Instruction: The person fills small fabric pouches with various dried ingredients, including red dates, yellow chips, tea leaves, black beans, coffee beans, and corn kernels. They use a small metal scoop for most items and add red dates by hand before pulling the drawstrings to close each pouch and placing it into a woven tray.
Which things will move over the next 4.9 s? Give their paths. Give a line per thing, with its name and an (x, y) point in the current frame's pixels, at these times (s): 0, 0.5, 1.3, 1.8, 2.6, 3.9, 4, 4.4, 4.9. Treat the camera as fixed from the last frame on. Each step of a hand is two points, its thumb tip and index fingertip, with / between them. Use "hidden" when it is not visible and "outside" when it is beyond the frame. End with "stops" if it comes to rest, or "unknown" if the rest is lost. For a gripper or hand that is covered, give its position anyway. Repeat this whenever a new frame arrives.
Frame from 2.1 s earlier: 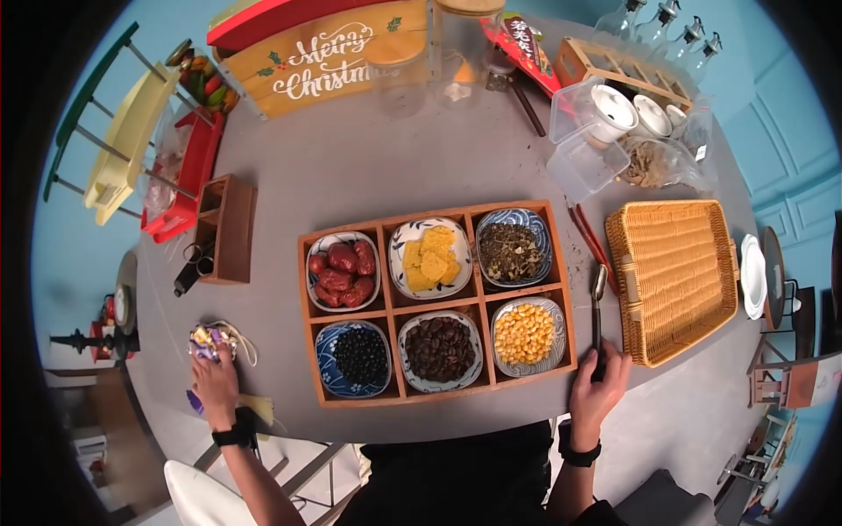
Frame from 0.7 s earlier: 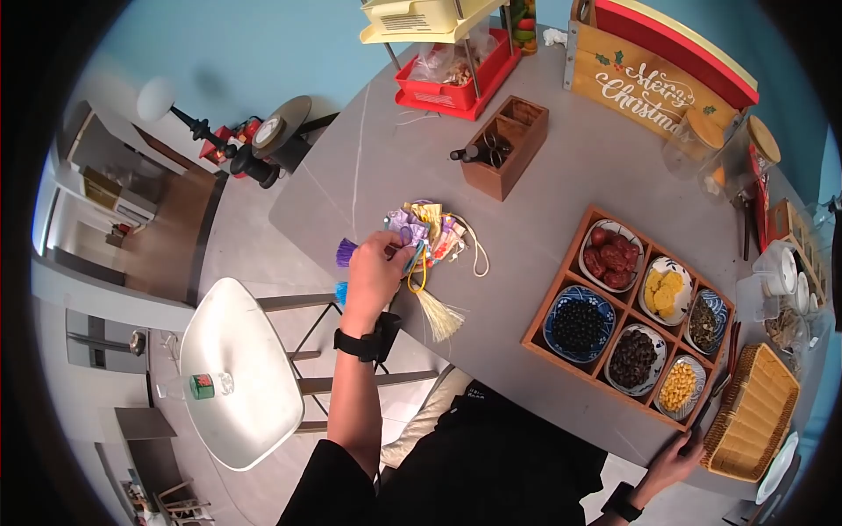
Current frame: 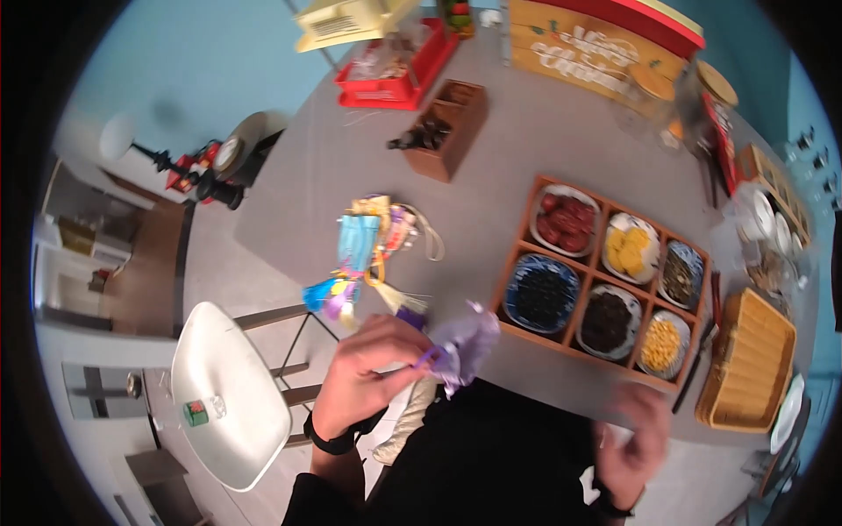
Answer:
purple drawstring pouch: (463, 347) (582, 390) (625, 404) (628, 403) (501, 321) (444, 288) (449, 295) (468, 327) (529, 357)
metal scoop with black handle: (695, 364) (695, 364) (695, 364) (695, 364) (695, 364) (719, 356) (711, 354) (705, 353) (691, 367)
left hand: (431, 372)/(423, 364) (544, 429)/(549, 395) (612, 432)/(637, 380) (610, 428)/(634, 379) (486, 346)/(497, 287) (479, 319)/(456, 281) (489, 327)/(469, 286) (494, 360)/(486, 313) (531, 380)/(527, 326)
right hand: (594, 421)/(616, 392) (580, 428)/(585, 412) (635, 443)/(637, 419) (647, 440)/(654, 418) (635, 411)/(644, 395) (699, 383)/(700, 379) (692, 374)/(690, 372) (693, 371)/(683, 386) (643, 394)/(635, 388)

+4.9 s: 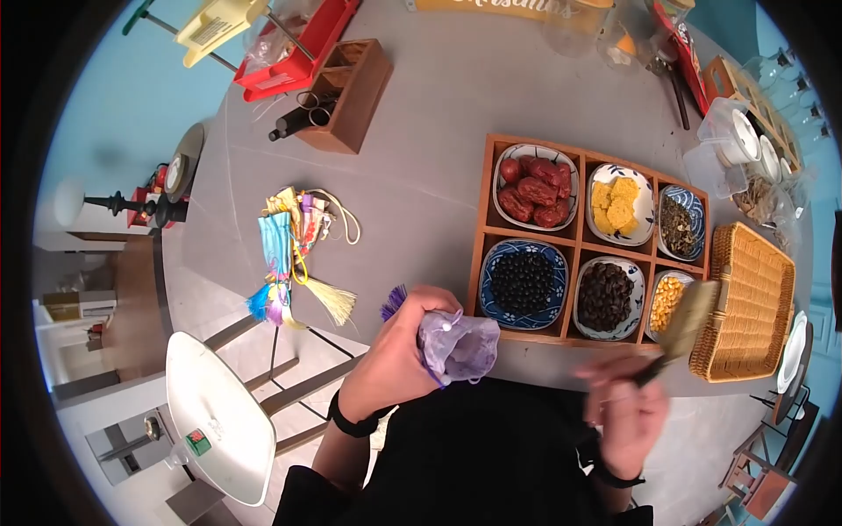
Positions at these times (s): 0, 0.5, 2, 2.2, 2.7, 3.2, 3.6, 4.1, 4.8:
purple drawstring pouch: (459, 347) (469, 336) (513, 375) (513, 380) (514, 373) (451, 331) (467, 329) (508, 374) (516, 370)
metal scoop with black handle: (671, 348) (464, 352) (578, 295) (589, 288) (568, 308) (590, 306) (538, 345) (574, 284) (567, 308)
left hand: (472, 368)/(452, 309) (478, 363)/(447, 302) (498, 376)/(504, 332) (491, 378)/(502, 338) (482, 373)/(500, 335) (461, 335)/(443, 290) (474, 332)/(460, 289) (502, 376)/(502, 334) (496, 371)/(503, 331)
right hand: (606, 386)/(597, 375) (467, 383)/(478, 366) (593, 330)/(593, 311) (606, 330)/(610, 311) (601, 321)/(598, 308) (651, 322)/(640, 308) (567, 395)/(568, 373) (600, 320)/(598, 300) (606, 316)/(598, 305)

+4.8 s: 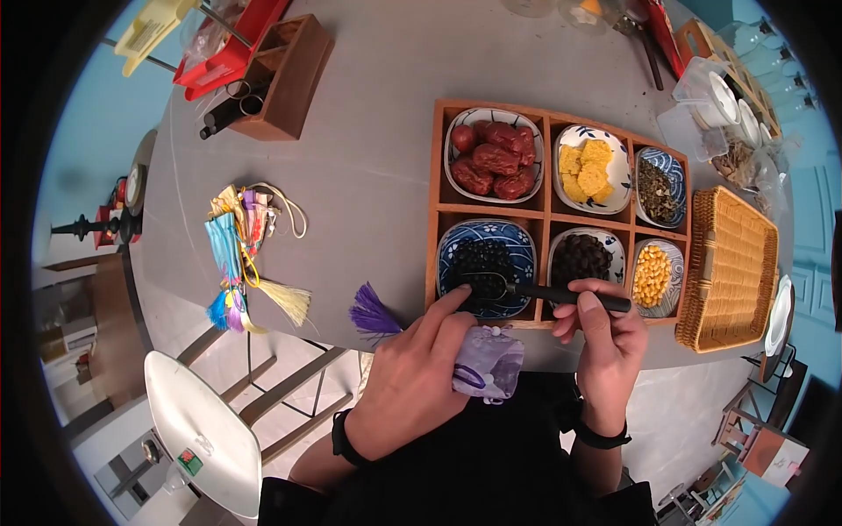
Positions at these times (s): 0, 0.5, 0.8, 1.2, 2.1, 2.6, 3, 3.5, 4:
purple drawstring pouch: (488, 363) (421, 338) (437, 332) (469, 365) (486, 358) (417, 335) (432, 330) (469, 364) (481, 357)
metal scoop with black handle: (539, 292) (577, 289) (529, 357) (562, 264) (540, 294) (577, 287) (542, 352) (544, 311) (543, 296)
left hand: (466, 365)/(469, 321) (436, 337)/(406, 294) (448, 332)/(422, 290) (471, 362)/(454, 315) (460, 360)/(467, 318) (428, 332)/(398, 289) (444, 330)/(416, 289) (460, 360)/(457, 321) (463, 359)/(461, 322)
right hand: (585, 297)/(575, 284) (653, 301)/(635, 288) (577, 405)/(584, 386) (597, 299)/(593, 278) (584, 298)/(571, 289) (655, 297)/(632, 287) (597, 395)/(596, 381) (575, 341)/(576, 321) (594, 309)/(581, 295)

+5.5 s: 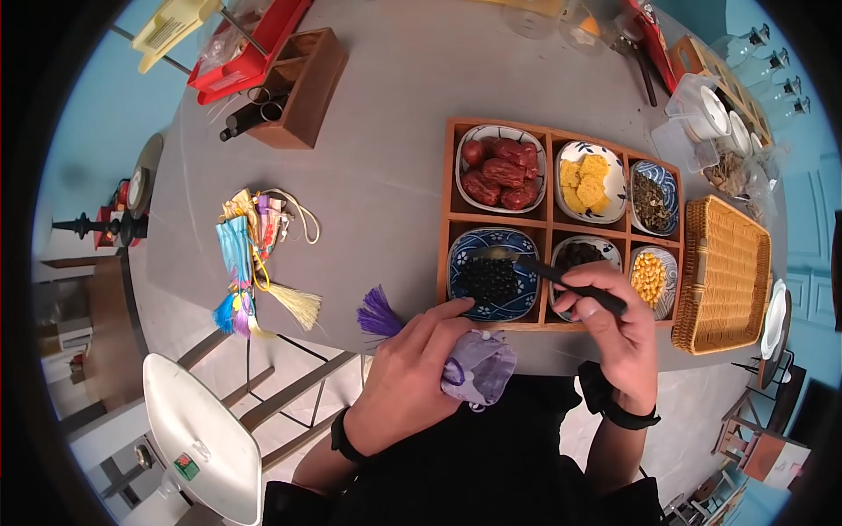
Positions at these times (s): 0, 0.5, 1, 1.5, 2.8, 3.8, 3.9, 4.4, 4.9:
purple drawstring pouch: (479, 368) (488, 364) (451, 381) (434, 348) (471, 351) (398, 359) (427, 364) (398, 344) (351, 303)
metal scoop with black handle: (546, 271) (549, 295) (551, 295) (535, 369) (581, 318) (714, 294) (711, 283) (700, 276) (674, 285)
left hand: (474, 371)/(472, 329) (449, 370)/(470, 329) (469, 382)/(460, 335) (463, 355)/(439, 303) (483, 354)/(479, 302) (438, 354)/(437, 320) (437, 360)/(447, 331) (417, 341)/(425, 304) (390, 317)/(390, 281)
right hand: (586, 303)/(578, 284) (591, 311)/(581, 295) (612, 295)/(590, 294) (600, 409)/(600, 389) (658, 321)/(636, 315) (709, 348)/(707, 332) (703, 338)/(701, 318) (689, 323)/(686, 305) (665, 312)/(670, 306)

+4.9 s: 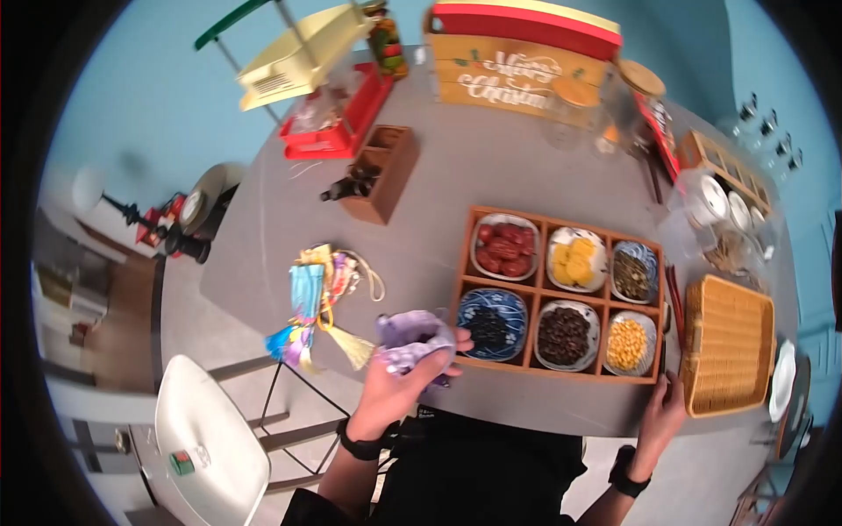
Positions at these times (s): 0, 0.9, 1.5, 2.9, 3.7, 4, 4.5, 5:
purple drawstring pouch: (416, 339) (537, 392) (539, 386) hidden hidden (733, 437) (732, 374) (706, 312)
left hand: (443, 352)/(446, 328) (516, 387)/(526, 372) (462, 374)/(473, 381) (645, 400)/(646, 392) (723, 401)/(715, 394) (621, 393)/(634, 357) (427, 368)/(434, 352) (434, 367)/(438, 349)
right hand: (665, 378)/(670, 373) (560, 395)/(568, 388) (603, 397)/(603, 368) (574, 394)/(637, 365) (670, 396)/(690, 384) (732, 424)/(737, 416) (737, 349)/(740, 347) (704, 290)/(710, 294)

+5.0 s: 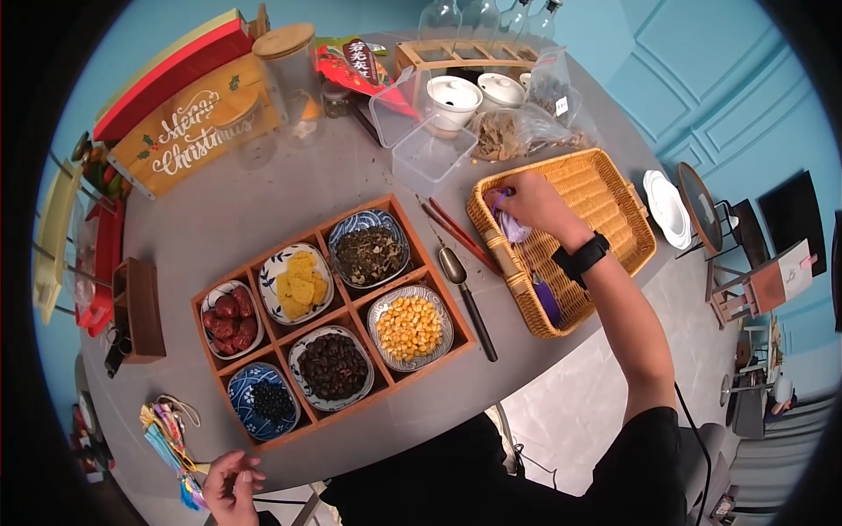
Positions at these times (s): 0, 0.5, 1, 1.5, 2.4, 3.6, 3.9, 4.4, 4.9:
purple drawstring pouch: (509, 218) (509, 219) (494, 226) stops
metal scoop with black handle: (466, 295) (466, 295) (466, 295) (466, 295) (466, 295) (466, 295) (464, 289) (539, 323) (370, 338)
light blue drawstring pouch: (160, 446) (160, 446) (162, 448) (153, 455) (341, 485) (375, 479) (301, 483) (341, 487) (380, 439)
left hand: (245, 472)/(241, 452) (242, 472)/(234, 453) (173, 471)/(164, 465) (159, 478)/(157, 480) outside/(329, 510) (384, 494)/(347, 452) (360, 507)/(316, 460) (352, 489)/(304, 454) (370, 463)/(332, 421)
right hand: (490, 199)/(505, 195) (517, 222)/(515, 212) (495, 372)/(489, 339) (462, 409)/(452, 387) (375, 524)/(357, 519) (432, 477)/(408, 466) (488, 345)/(501, 329) (601, 348)/(601, 332) (421, 351)/(411, 332)

